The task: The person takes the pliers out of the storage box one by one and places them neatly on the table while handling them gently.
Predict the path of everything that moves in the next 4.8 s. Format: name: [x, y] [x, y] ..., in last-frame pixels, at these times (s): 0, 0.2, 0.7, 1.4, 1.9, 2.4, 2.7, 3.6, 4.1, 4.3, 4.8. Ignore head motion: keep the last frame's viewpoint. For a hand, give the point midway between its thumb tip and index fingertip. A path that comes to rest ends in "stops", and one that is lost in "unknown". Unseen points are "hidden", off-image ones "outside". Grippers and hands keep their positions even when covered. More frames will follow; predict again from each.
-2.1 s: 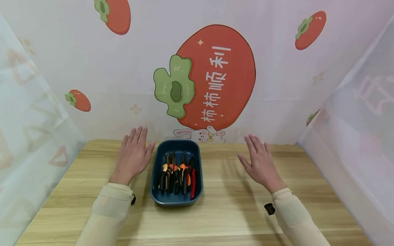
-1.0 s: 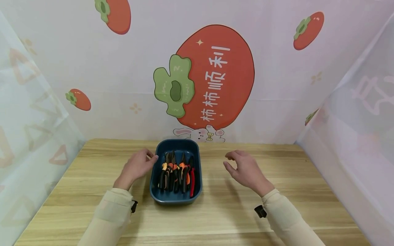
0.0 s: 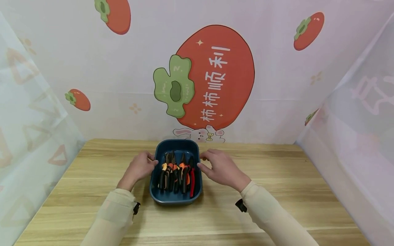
right hand: [196, 163] [192, 163] [185, 160] [183, 166] [184, 167] [185, 172] [181, 173] stops

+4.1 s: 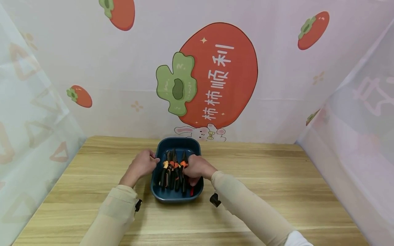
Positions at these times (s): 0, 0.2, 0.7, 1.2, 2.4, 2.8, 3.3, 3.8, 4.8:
red and black combination pliers: [192, 179] [192, 179] [191, 175] [186, 166] [178, 171] [181, 169] [181, 169] [181, 169] [193, 155]
right hand: [182, 174] [181, 173] [183, 174] [182, 173] [175, 178] [176, 173] [175, 176] [175, 176] [187, 159]

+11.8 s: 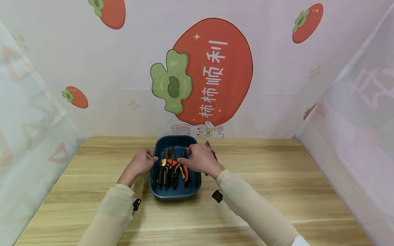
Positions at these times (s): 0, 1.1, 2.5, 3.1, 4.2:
right hand: [180, 160] [174, 164] [174, 169] [173, 170] [174, 164]

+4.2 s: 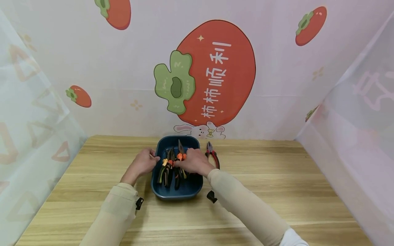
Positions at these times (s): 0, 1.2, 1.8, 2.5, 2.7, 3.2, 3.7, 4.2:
bright orange and black long-nose pliers: [183, 161] [197, 156] [219, 155] [228, 156] stops
right hand: [177, 164] [192, 161] [214, 161] [224, 162] stops

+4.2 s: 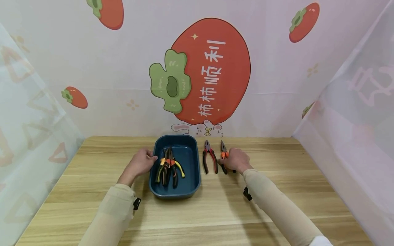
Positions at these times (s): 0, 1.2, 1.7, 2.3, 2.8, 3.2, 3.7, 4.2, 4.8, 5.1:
black long-nose pliers with red-orange trim: [171, 166] [171, 166] [171, 166] [171, 166] [169, 165] [170, 165] [170, 165] [172, 163] [179, 157] [186, 155]
right hand: [222, 162] [190, 152] [173, 159] [166, 166] [163, 170] [162, 172] [162, 173] [165, 168] [174, 157] [181, 156]

